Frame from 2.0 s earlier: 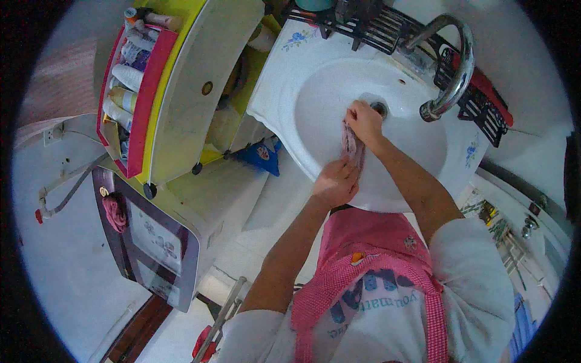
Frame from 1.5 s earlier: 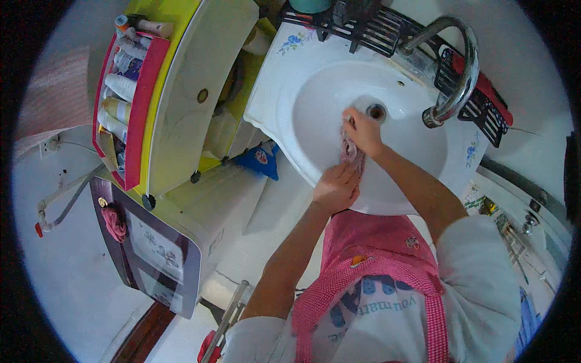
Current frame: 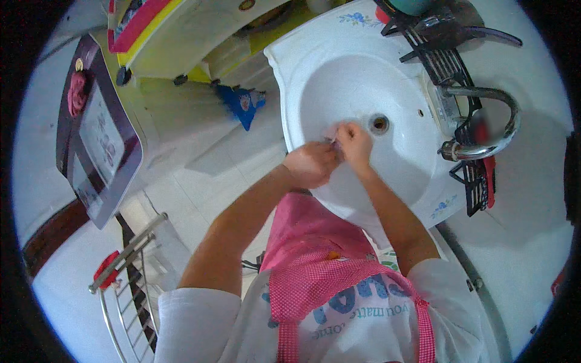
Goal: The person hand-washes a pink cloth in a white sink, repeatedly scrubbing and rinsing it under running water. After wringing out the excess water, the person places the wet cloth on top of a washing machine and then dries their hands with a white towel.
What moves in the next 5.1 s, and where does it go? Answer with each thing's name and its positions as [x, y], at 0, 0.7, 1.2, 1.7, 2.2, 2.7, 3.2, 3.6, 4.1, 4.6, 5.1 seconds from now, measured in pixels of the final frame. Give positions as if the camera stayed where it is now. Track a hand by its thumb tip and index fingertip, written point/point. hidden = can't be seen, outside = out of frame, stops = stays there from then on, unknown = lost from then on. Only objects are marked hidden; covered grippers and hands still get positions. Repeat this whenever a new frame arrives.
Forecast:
pink cloth: [334, 142] [344, 125] [362, 112] [371, 122] [346, 128] [342, 144] [347, 142] [338, 150] [342, 147] stops
left hand: [327, 174]/[333, 164] [331, 170]/[337, 159] [338, 146]/[338, 115] [355, 135]/[349, 107] [337, 170]/[342, 153] [333, 174]/[338, 164] [333, 176]/[337, 166] stops
right hand: [343, 124]/[344, 128] [354, 96]/[356, 98] [387, 83]/[380, 96] [394, 82]/[394, 107] [360, 103]/[368, 103] [349, 106]/[355, 111] [354, 106]/[359, 111] [344, 124]/[349, 133] [346, 115]/[350, 123] [347, 118]/[350, 125] [350, 110]/[355, 120]

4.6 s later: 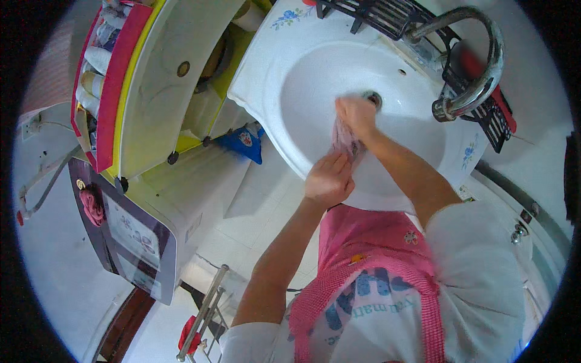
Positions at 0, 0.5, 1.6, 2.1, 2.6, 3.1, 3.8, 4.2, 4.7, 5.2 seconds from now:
pink cloth: [346, 141] [348, 140] [347, 137] [345, 134] [345, 136] [345, 118] [350, 120] [342, 151] [358, 139] [352, 135]
left hand: [348, 177]/[350, 164] [348, 178]/[348, 166] [348, 178]/[350, 164] [346, 177]/[346, 166] [347, 177]/[348, 167] [348, 162]/[343, 158] [346, 167]/[347, 150] [348, 180]/[349, 169] [350, 179]/[351, 168] [350, 178]/[353, 166]
right hand: [336, 112]/[343, 116] [334, 104]/[344, 110] [337, 99]/[343, 104] [338, 101]/[345, 104] [334, 96]/[342, 99] [344, 67]/[348, 79] [347, 94]/[344, 85] [331, 139]/[338, 133] [332, 133]/[340, 132] [363, 120]/[367, 110]

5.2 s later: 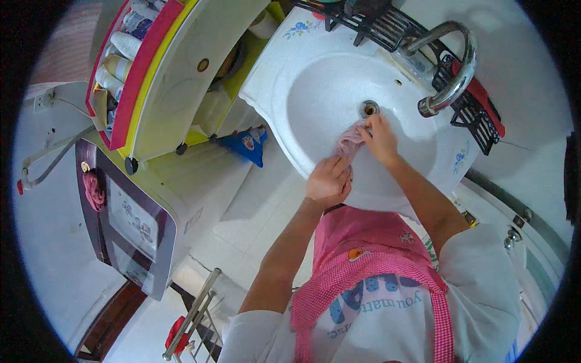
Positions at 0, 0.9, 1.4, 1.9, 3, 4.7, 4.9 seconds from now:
pink cloth: [351, 141] [340, 155] [340, 163] [339, 163] [306, 76] [347, 126] [355, 83]
left hand: [348, 181]/[351, 169] [347, 183]/[350, 171] [348, 183]/[349, 173] [347, 184]/[350, 172] [288, 87]/[290, 75] [332, 113]/[333, 109] [344, 85]/[349, 81]
right hand: [363, 128]/[367, 119] [336, 131]/[344, 136] [336, 139]/[342, 143] [333, 141]/[339, 144] [331, 104]/[328, 93] [362, 130]/[361, 121] [366, 99]/[365, 81]

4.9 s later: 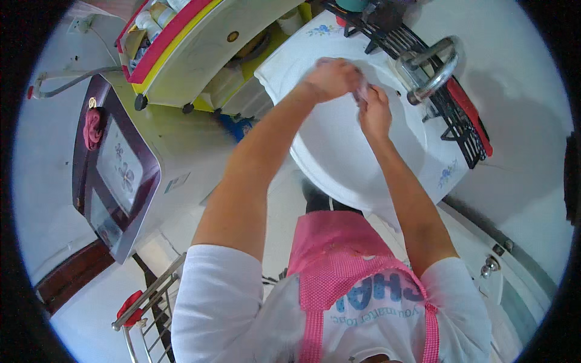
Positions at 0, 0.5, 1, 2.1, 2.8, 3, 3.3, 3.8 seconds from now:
pink cloth: [359, 87] [320, 91] [369, 169] [396, 165] [398, 149] [417, 152] [393, 180] [350, 135]
left hand: [348, 86]/[354, 84] [303, 90]/[314, 85] [372, 200]/[377, 183] [385, 197]/[392, 177] [381, 171]/[390, 166] [396, 180]/[411, 174] [366, 184]/[375, 182] [330, 148]/[334, 146]
right hand: [366, 104]/[368, 87] [321, 113]/[326, 91] [375, 163]/[370, 160] [410, 171]/[408, 165] [412, 156]/[406, 149] [433, 175]/[430, 161] [391, 211]/[391, 196] [354, 158]/[356, 151]

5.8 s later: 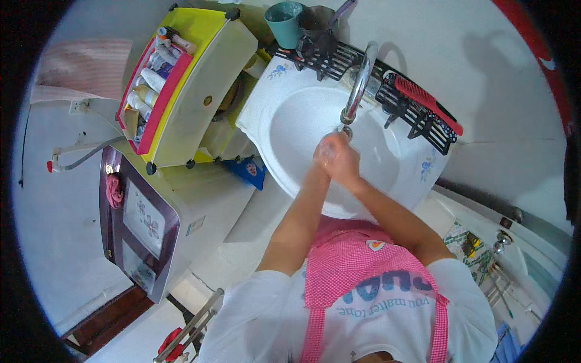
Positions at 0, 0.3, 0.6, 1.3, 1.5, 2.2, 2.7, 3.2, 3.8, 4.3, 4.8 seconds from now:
pink cloth: [327, 152] [325, 147] [339, 150] [324, 140] [333, 148] [331, 130] [333, 146] [335, 142] [334, 143] [325, 140] [333, 150]
left hand: [345, 148]/[339, 137] [323, 134]/[331, 131] [326, 137]/[334, 133] [323, 131]/[331, 125] [323, 128]/[333, 127] [324, 126]/[319, 112] [331, 131]/[338, 127] [324, 131]/[335, 128] [322, 125]/[334, 117] [322, 128]/[334, 126] [318, 120]/[330, 124]
right hand: [330, 141]/[335, 129] [322, 147]/[330, 137] [348, 127]/[351, 121] [319, 146]/[327, 139] [337, 139]/[343, 129] [330, 117]/[331, 106] [336, 123]/[344, 123] [342, 110]/[351, 111] [342, 127]/[347, 125] [322, 140]/[322, 135] [329, 131]/[332, 124]

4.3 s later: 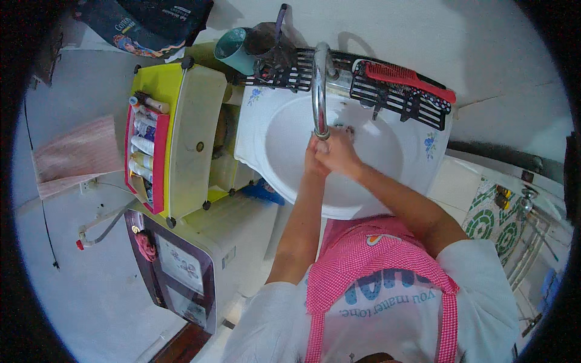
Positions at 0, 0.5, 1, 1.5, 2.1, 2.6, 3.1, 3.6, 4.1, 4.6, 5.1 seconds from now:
pink cloth: [322, 147] [334, 153] [326, 149] [336, 146] [342, 149] [347, 151] [332, 149] [321, 144] [318, 160] [322, 157] [292, 146]
left hand: [317, 135]/[328, 129] [311, 128]/[324, 128] [324, 128]/[330, 125] [326, 127]/[328, 131] [374, 168]/[370, 161] [339, 155]/[339, 150] [309, 154]/[311, 139] [278, 157]/[278, 152] [277, 160]/[284, 155] [290, 157]/[296, 143] [269, 154]/[271, 137]
right hand: [318, 150]/[316, 145] [323, 137]/[325, 129] [319, 147]/[327, 139] [334, 130]/[332, 132] [354, 149]/[347, 153] [354, 136]/[345, 129] [354, 160]/[345, 152] [364, 141]/[357, 134] [367, 111]/[362, 99] [337, 148]/[326, 129] [308, 174]/[306, 157]

